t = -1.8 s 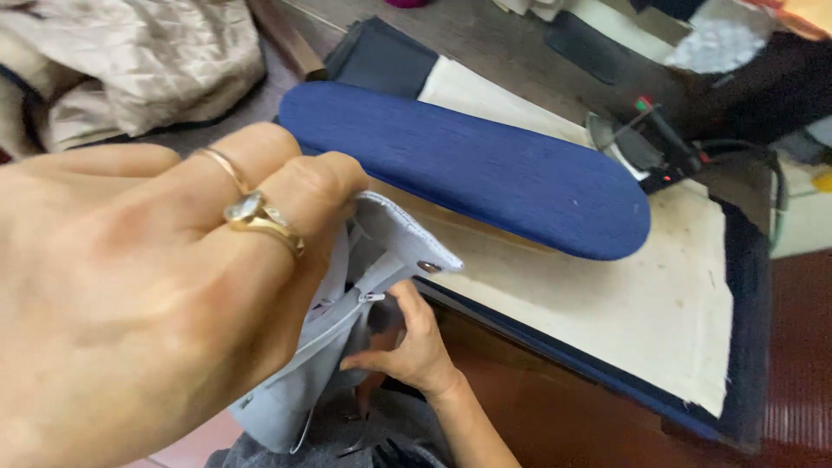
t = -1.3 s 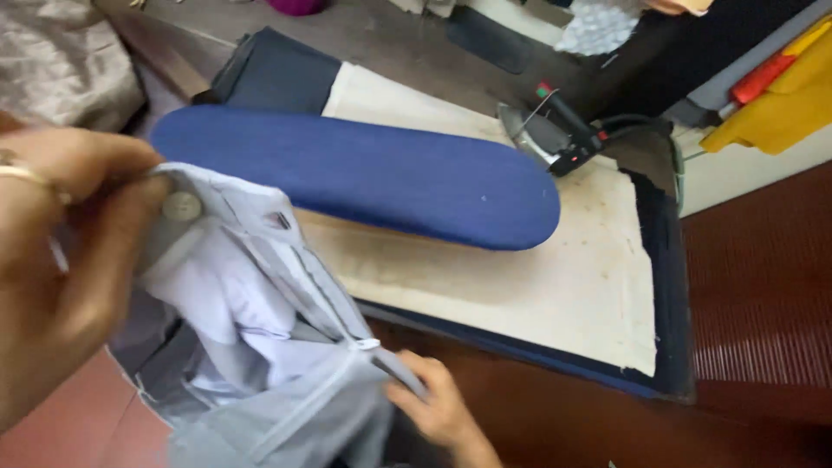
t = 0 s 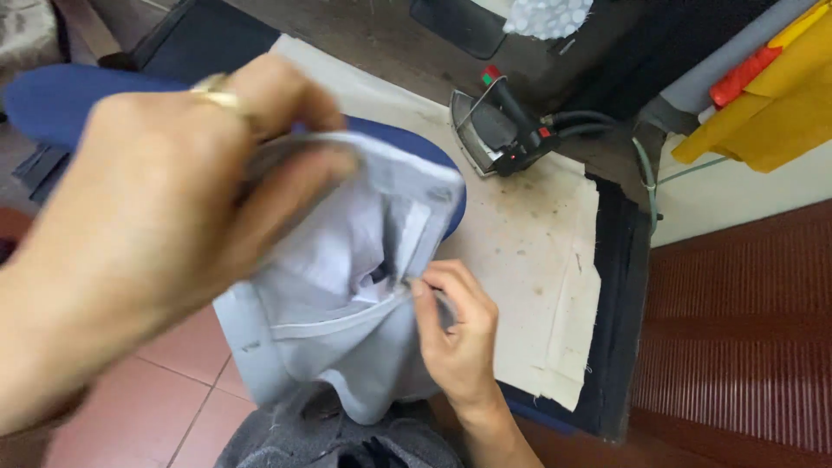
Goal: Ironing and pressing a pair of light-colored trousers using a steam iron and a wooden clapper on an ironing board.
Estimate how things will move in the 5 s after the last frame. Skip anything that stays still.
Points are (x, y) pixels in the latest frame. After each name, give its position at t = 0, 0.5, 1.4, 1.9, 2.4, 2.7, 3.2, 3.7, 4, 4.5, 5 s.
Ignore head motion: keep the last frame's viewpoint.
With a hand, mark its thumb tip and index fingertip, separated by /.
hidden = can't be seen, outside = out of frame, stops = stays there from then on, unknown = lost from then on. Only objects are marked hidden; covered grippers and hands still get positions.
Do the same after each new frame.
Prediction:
light gray trousers: (345, 279) (91, 417) (384, 202) (391, 186) (378, 180) (368, 182) (362, 177) (361, 171) (360, 169) (378, 159) (375, 168)
steam iron with black handle and red knob: (501, 127) (501, 127) (501, 127) (501, 127) (501, 127) (501, 127) (502, 121) (522, 116) (508, 159) (490, 154) (470, 137)
left hand: (339, 189)/(307, 127) (130, 342)/(124, 325) (315, 155)/(287, 170) (316, 149)/(290, 142) (427, 180)/(436, 165) (426, 185)/(445, 181) (428, 179)/(440, 172) (423, 169)/(432, 166) (422, 167)/(429, 163) (347, 132)/(314, 134) (340, 134)/(315, 142)
right hand: (420, 282)/(416, 286) (372, 386)/(352, 371) (472, 187)/(472, 196) (464, 192)/(474, 200) (461, 182)/(448, 174) (487, 160)/(478, 158) (493, 84)/(497, 102) (538, 104)/(548, 113) (528, 156)/(549, 153) (508, 161)/(536, 146) (474, 131)/(503, 126)

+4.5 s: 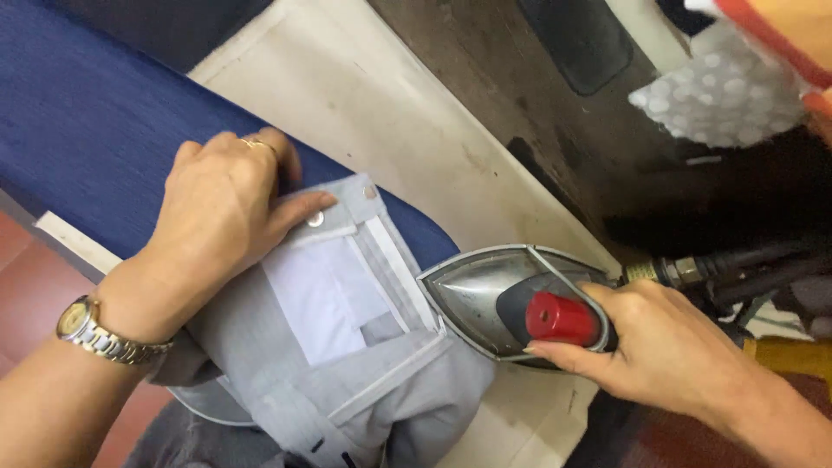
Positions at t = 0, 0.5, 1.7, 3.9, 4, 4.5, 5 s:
light gray trousers: (335, 331) (334, 332) (344, 349) (318, 316) stops
steam iron with black handle and red knob: (520, 306) (501, 284) (522, 291) (552, 229) (550, 226) (550, 225) (570, 225)
dark wooden clapper: hidden hidden hidden outside (358, 98) (408, 173) (333, 64)
left hand: (333, 202)/(284, 190) (326, 194)/(284, 197) (339, 184)/(302, 185) (238, 65)/outside (281, 120)/(289, 17) (364, 193)/(392, 129) (301, 82)/(298, 37)
right hand: (536, 353)/(585, 346) (508, 298)/(553, 304) (532, 300)/(565, 311) (567, 179)/(571, 218) (567, 180)/(570, 218) (568, 182)/(587, 203) (478, 264)/(478, 272)

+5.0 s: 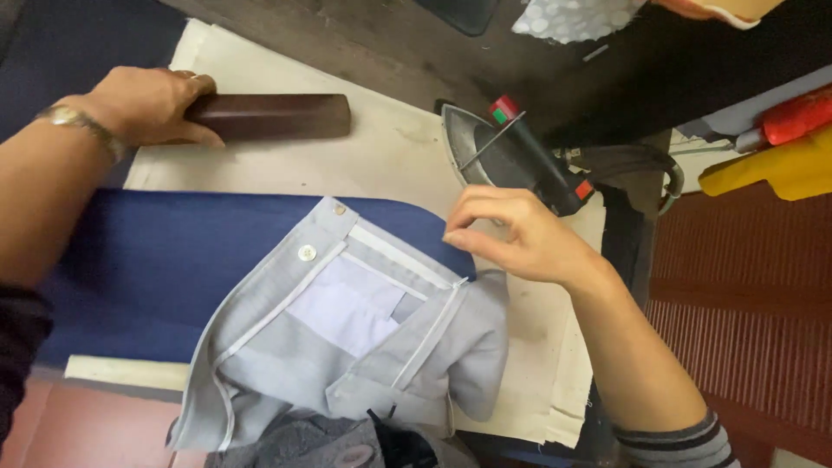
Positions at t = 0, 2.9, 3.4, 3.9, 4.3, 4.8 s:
light gray trousers: (348, 331) outside (421, 324) (426, 334) (420, 335) (416, 326)
dark wooden clapper: (247, 117) (228, 134) stops
left hand: (226, 144)/(201, 106) (284, 467)/outside (345, 240)/(328, 237) (353, 246)/(329, 248) (360, 253)/(336, 257) (353, 248)/(328, 228)

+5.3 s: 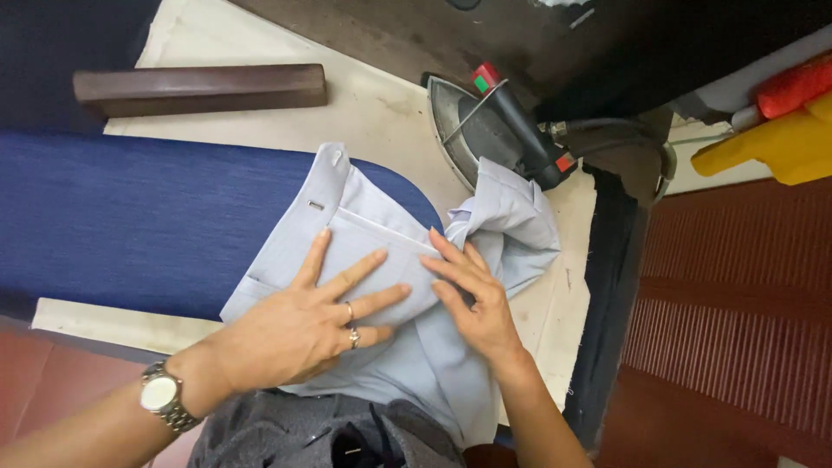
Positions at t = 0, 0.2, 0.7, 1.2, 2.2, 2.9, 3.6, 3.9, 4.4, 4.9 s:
light gray trousers: (390, 292) (392, 291) (410, 278) (400, 281) (383, 288) (358, 263) (354, 271) (367, 283) (350, 282) (363, 280)
steam iron with black handle and red knob: (494, 133) (494, 133) (494, 133) (515, 127) (692, 395) (462, 348) (419, 311) (454, 355) (418, 311) (470, 368)
left hand: (346, 349)/(386, 335) (330, 352)/(339, 346) (391, 303)/(431, 257) (405, 317)/(440, 279) (318, 293)/(334, 247) (301, 281)/(318, 198) (345, 171)/(325, 159) (342, 170)/(323, 159) (308, 220)/(336, 174) (290, 217)/(332, 168)
right hand: (437, 285)/(422, 259) (441, 300)/(434, 272) (539, 127)/(549, 113) (516, 84)/(522, 105) (777, 390)/(762, 465) (478, 337)/(513, 383) (417, 321)/(442, 353) (462, 350)/(510, 402) (413, 309)/(452, 341) (479, 349)/(512, 389)

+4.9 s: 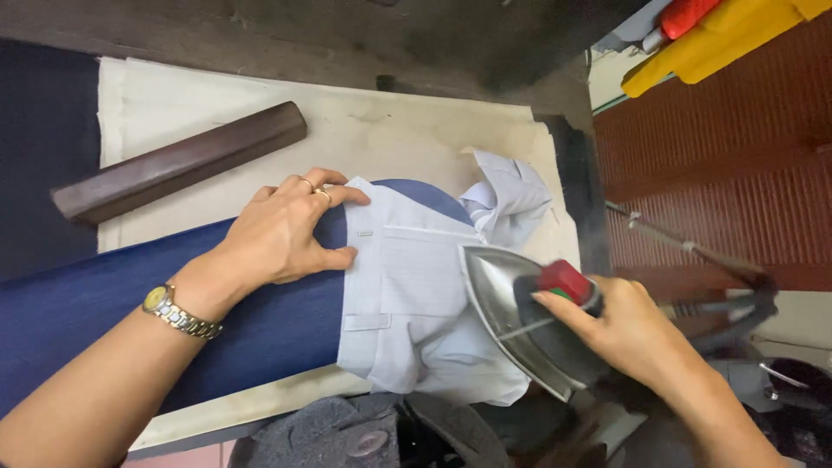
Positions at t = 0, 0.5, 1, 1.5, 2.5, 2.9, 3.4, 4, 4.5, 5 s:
light gray trousers: (429, 286) (426, 297) (434, 292) (441, 290) (444, 284) (439, 276) (461, 287) (460, 324) outside outside
steam iron with black handle and red knob: (539, 319) (506, 301) (583, 347) (567, 331) (595, 131) (465, 76) (452, 84) (450, 97) stops
left hand: (347, 258)/(360, 202) (349, 260)/(360, 203) (350, 257)/(328, 207) (360, 245)/(347, 241) (382, 245)/(359, 237) (381, 247)/(367, 253) (383, 247)/(368, 247) (374, 271)/(369, 285) (341, 454)/outside outside
right hand: (544, 302)/(576, 321) (506, 292)/(540, 310) (586, 313)/(626, 342) (581, 294)/(625, 345) (595, 72)/(635, 125) (434, 29)/(469, 55) (469, 62)/(469, 49) (595, 172)/(595, 169) (651, 284)/(665, 300) outside

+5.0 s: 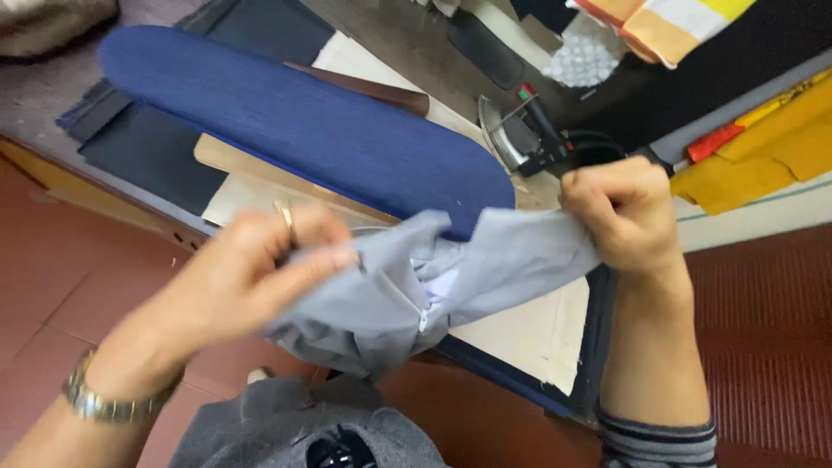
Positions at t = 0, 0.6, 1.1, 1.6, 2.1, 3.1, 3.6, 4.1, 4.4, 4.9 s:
light gray trousers: (416, 286) (347, 327) (351, 328) (201, 323) (176, 287) (247, 264) (449, 376) (670, 302) (472, 222) (473, 207)
left hand: (355, 264)/(354, 275) (366, 359)/(358, 365) (197, 256)/(212, 238) outside outside (176, 176)/(205, 142) unknown
right hand: (574, 183)/(598, 222) (611, 250)/(602, 264) (611, 418)/(620, 354) (368, 333)/(412, 334) (364, 298)/(388, 258) (413, 303)/(410, 292) (640, 399)/(636, 401) (696, 168)/(694, 161) (492, 73)/(494, 69) (508, 56)/(507, 62)

